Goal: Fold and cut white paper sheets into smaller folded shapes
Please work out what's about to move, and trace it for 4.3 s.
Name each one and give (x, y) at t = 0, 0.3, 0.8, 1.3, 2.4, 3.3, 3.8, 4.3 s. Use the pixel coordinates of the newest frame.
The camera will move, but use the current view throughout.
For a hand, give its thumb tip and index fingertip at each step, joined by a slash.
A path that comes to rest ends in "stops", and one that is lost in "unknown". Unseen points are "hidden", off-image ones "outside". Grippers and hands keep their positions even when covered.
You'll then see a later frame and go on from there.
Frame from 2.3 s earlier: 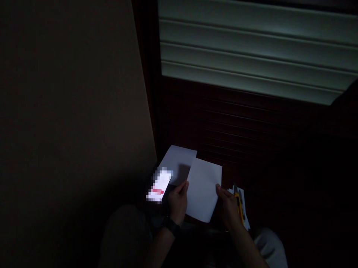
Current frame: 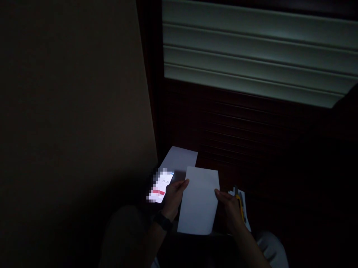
folded white paper sheet: (199, 200) (199, 199) (199, 197) (205, 193) (203, 200) stops
left hand: (188, 183)/(190, 181) (188, 182)/(189, 180) (187, 181)/(189, 180) (190, 189)/(192, 184) (189, 197)/(191, 194) stops
right hand: (219, 192)/(216, 192) (218, 193)/(215, 194) (217, 195)/(214, 197) (221, 192)/(218, 194) (216, 199)/(216, 204) unknown

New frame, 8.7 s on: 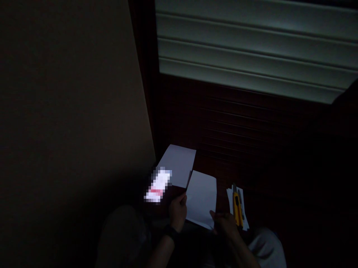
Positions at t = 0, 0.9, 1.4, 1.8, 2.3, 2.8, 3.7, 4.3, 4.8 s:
left hand: (185, 197)/(187, 193) (185, 197)/(186, 193) (185, 196)/(186, 193) (185, 196)/(186, 193) (185, 197)/(187, 192) (184, 192)/(186, 188) (183, 186)/(186, 181) stops
right hand: (211, 211)/(216, 222) (209, 215)/(212, 223) (208, 220)/(211, 226) (207, 228)/(210, 227) (211, 212)/(212, 219) (210, 207)/(211, 209) (201, 227)/(198, 208) (207, 211)/(207, 197) (209, 208)/(209, 195)

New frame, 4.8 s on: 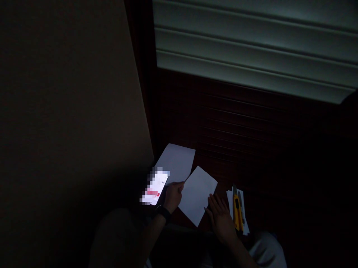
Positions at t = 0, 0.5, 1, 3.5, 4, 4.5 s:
folded white paper sheet: (197, 195) (197, 195) (197, 203) (196, 206) stops
right hand: (208, 212)/(208, 197) (208, 212)/(208, 198) (213, 197)/(212, 198) (217, 190)/(218, 192) (218, 188)/(219, 190) unknown

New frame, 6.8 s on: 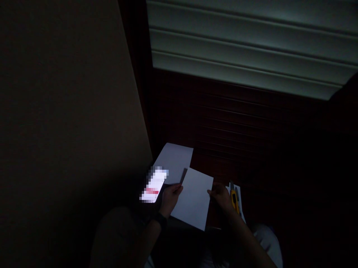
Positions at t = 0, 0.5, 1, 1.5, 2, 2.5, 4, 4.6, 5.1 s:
folded white paper sheet: (194, 199) (192, 196) (189, 193) stops
left hand: (183, 187)/(183, 185) (182, 182)/(185, 179) (202, 211)/(206, 200) (206, 209)/(209, 197) (206, 209)/(210, 197) (206, 209)/(210, 197) (206, 186)/(212, 179) (205, 183)/(210, 176) (189, 186)/(188, 178)
right hand: (210, 190)/(213, 185) (205, 199)/(202, 193) (208, 200)/(205, 192) (209, 191)/(210, 197) (210, 185)/(211, 189) unknown

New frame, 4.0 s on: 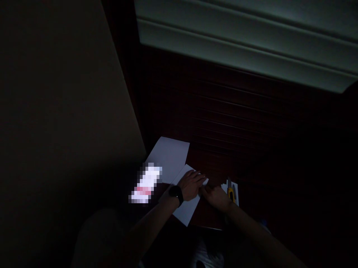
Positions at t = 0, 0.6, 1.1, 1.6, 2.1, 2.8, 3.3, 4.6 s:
folded white paper sheet: (185, 194) (186, 193) (184, 193) (185, 197) (186, 203) (186, 204) (187, 197) (191, 207)
left hand: (202, 185)/(210, 178) (202, 182)/(207, 174) (184, 185)/(183, 176) (183, 173)/(184, 169) (186, 175)/(188, 171) (187, 176)/(188, 172) (183, 172)/(183, 168) (189, 179)/(191, 174)
right hand: (209, 193)/(203, 190) (209, 188)/(205, 185) (203, 176)/(206, 176) (203, 179)/(205, 182) (197, 176)/(200, 180) (198, 177)/(200, 181) (201, 175)/(203, 174) (195, 174)/(198, 178)

